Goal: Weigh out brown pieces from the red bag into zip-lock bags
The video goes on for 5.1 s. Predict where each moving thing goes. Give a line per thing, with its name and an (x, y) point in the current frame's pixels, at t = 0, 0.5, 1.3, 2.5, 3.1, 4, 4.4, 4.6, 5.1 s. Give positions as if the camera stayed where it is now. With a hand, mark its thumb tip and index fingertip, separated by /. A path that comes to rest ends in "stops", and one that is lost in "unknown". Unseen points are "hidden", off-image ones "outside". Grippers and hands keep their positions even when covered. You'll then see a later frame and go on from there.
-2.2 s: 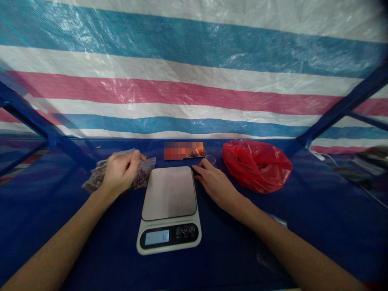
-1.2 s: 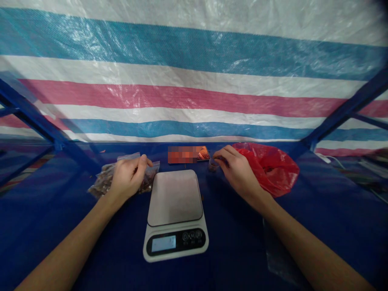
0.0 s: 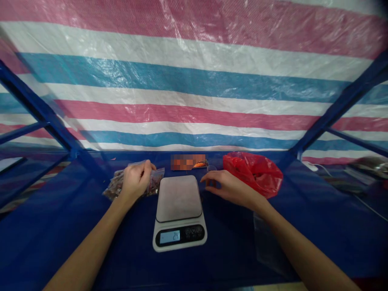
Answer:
small clear plastic cup: (210, 170) (210, 170) (210, 170) (210, 170) (210, 170) (211, 180) stops
left hand: (150, 162)/(155, 172) (153, 164)/(156, 173) (156, 166)/(159, 174) (153, 164)/(156, 173) (155, 165)/(159, 173) (156, 167)/(158, 174) (155, 166)/(157, 173) stops
right hand: (207, 189)/(199, 185) (203, 200)/(202, 202) (261, 175)/(251, 178) (248, 163)/(242, 165) (211, 166)/(207, 170) (238, 160)/(228, 160) (246, 180)/(238, 177) (254, 185)/(238, 179) (250, 168)/(240, 171)

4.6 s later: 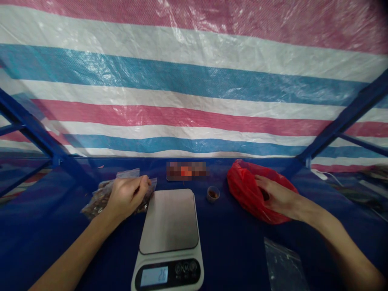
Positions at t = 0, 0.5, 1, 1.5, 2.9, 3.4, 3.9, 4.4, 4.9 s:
left hand: (148, 179)/(151, 187) (146, 176)/(149, 186) (155, 183)/(154, 194) (153, 186)/(152, 196) (157, 192)/(157, 200) (158, 193)/(161, 199) (154, 188)/(157, 195) (155, 188)/(158, 196) (154, 191)/(159, 196)
right hand: (262, 199)/(243, 191) (259, 180)/(247, 183) (269, 167)/(259, 167) (217, 184)/(215, 182) (208, 190)/(207, 186) (214, 185)/(211, 184) (226, 191)/(222, 191) (218, 188)/(215, 189) (261, 190)/(250, 191)

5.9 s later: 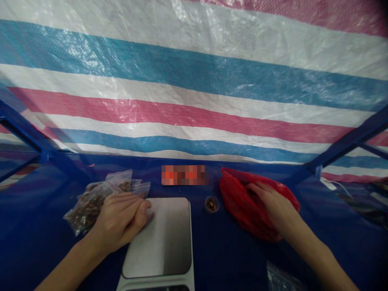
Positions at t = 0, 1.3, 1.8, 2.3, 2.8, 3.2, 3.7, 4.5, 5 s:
left hand: (146, 204)/(151, 209) (142, 202)/(147, 210) (144, 203)/(145, 211) (143, 203)/(146, 211) (142, 201)/(147, 207) (137, 196)/(142, 202) (135, 192)/(138, 200) stops
right hand: (263, 196)/(245, 188) (241, 186)/(233, 185) (211, 194)/(205, 192) (209, 201)/(204, 200) (209, 203)/(205, 202) (262, 186)/(251, 186) (237, 198)/(221, 188) (245, 197)/(227, 189) (252, 184)/(240, 188)

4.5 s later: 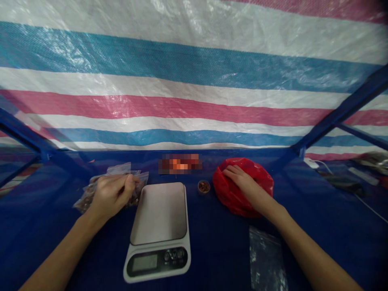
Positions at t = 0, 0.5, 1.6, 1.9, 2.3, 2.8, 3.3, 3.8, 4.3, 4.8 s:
left hand: (134, 177)/(138, 185) (133, 177)/(138, 184) (139, 181)/(142, 189) (138, 182)/(142, 189) (140, 183)/(143, 190) (142, 183)/(145, 190) (142, 183)/(145, 191) (145, 185)/(145, 194) stops
right hand: (235, 178)/(219, 173) (238, 166)/(229, 170) (210, 187)/(198, 190) (210, 182)/(200, 185) (206, 184)/(199, 180) (238, 237)/(224, 213) (231, 220)/(225, 220) (213, 201)/(208, 200) (216, 192)/(212, 196) (210, 180)/(202, 186)

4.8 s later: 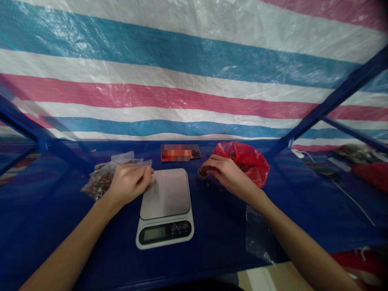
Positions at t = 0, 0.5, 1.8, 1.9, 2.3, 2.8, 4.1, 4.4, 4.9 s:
small clear plastic cup: (202, 173) (202, 173) (202, 173) (202, 173) (202, 173) (202, 173) (199, 167) (188, 166) (171, 186)
left hand: (151, 169)/(149, 178) (151, 169)/(150, 178) (151, 170)/(149, 179) (151, 171)/(149, 180) (151, 170)/(149, 179) (145, 165)/(144, 175) (142, 161)/(142, 172) stops
right hand: (210, 166)/(202, 170) (215, 171)/(211, 176) (205, 181)/(200, 186) (205, 173)/(200, 174) (202, 167)/(198, 167) (219, 168)/(209, 173) (198, 175)/(195, 155) (187, 173)/(184, 148) (226, 196)/(217, 178)

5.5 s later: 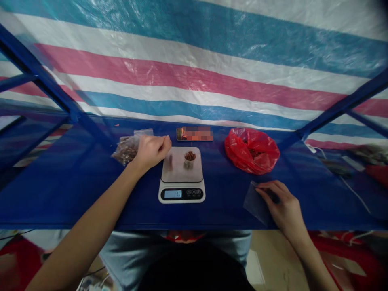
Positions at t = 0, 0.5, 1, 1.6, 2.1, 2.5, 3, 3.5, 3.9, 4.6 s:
empty clear zip-lock bag: (258, 202) (257, 199) (238, 185) stops
right hand: (259, 187)/(258, 187) (255, 183)/(257, 185) (198, 160)/(193, 155) (187, 154)/(187, 159) (191, 154)/(189, 159) (192, 154)/(190, 158) (204, 143)/(200, 146) (254, 147)/(247, 146) (227, 160)/(218, 153) (220, 146)/(215, 150)

